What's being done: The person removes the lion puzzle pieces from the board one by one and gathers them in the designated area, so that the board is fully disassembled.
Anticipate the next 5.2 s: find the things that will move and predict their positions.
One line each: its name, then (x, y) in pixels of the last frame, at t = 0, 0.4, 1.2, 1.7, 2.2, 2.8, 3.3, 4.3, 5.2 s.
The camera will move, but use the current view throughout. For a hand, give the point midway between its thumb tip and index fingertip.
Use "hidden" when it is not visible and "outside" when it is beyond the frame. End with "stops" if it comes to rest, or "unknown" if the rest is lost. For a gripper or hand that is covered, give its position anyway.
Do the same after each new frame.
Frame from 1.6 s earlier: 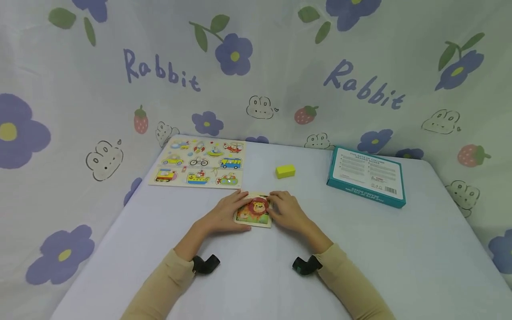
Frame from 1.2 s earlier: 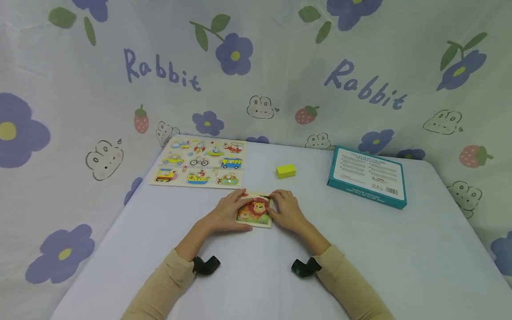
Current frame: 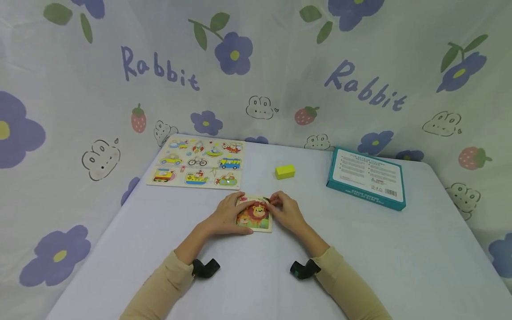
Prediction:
dark green and red corner puzzle piece: (266, 201) (274, 198) (303, 201) (306, 203) stops
right hand: (264, 205) (274, 198) (303, 198) (308, 199) (303, 203) (303, 202) (299, 199) (260, 208) (256, 206)

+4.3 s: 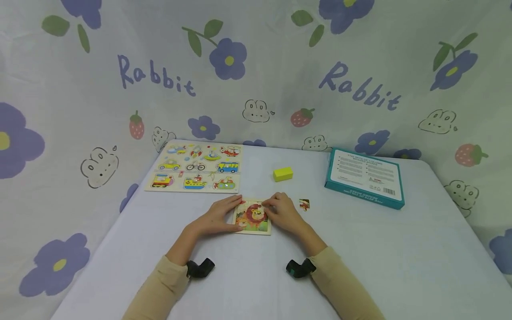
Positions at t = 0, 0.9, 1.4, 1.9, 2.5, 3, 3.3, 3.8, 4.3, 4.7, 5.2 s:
cream puzzle piece with red mane top: (254, 204) (254, 204) (255, 204) (256, 203) (271, 204) (286, 203) (289, 203) stops
right hand: (258, 210) (254, 208) (255, 205) (257, 204) (272, 204) (288, 204) (291, 204) (294, 205) (294, 205) (294, 201) (282, 204)

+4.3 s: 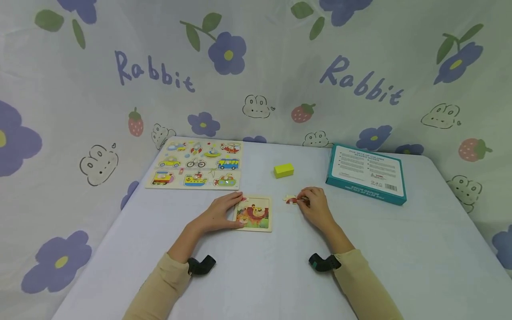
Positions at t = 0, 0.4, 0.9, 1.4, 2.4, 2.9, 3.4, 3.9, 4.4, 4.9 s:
cream corner puzzle piece with pink mark: (244, 202) (244, 202) (244, 202) (244, 202) (244, 202) (244, 202) (242, 200) (241, 200) (250, 200) (263, 198)
right hand: (294, 202) (295, 198) (283, 201) (256, 213) (241, 209) (240, 209) (239, 208) (239, 208) (247, 207) (261, 204)

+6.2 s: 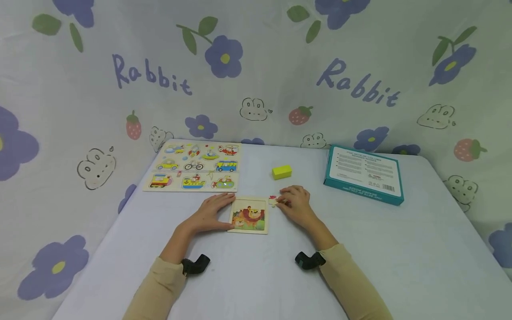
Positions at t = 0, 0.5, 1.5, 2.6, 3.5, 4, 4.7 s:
right hand: (273, 205) (273, 205) (264, 211) (254, 223) (257, 219) (258, 217) (259, 215)

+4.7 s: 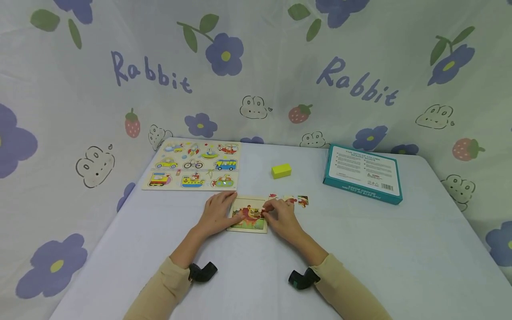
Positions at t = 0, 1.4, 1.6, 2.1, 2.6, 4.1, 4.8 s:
lion face puzzle piece: (259, 212) (262, 210) (265, 207) (287, 205) (302, 208) (304, 213) (303, 213)
right hand: (258, 213) (260, 210) (263, 206) (286, 204) (302, 207) (307, 209) (296, 208)

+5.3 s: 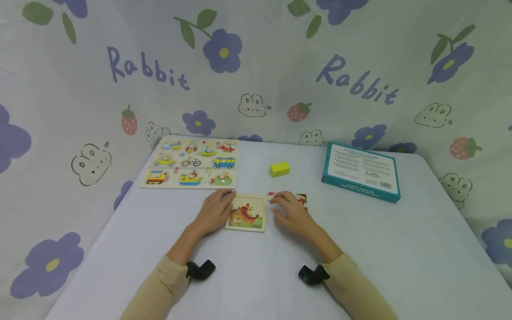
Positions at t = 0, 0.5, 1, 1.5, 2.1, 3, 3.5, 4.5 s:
red and orange lion mane puzzle piece: (246, 212) (246, 212) (245, 211) (245, 212) (246, 210) (245, 211) (248, 210) (286, 207)
right hand: (268, 209) (248, 211) (240, 212) (240, 213) (241, 212) (239, 213) (242, 209) (281, 205)

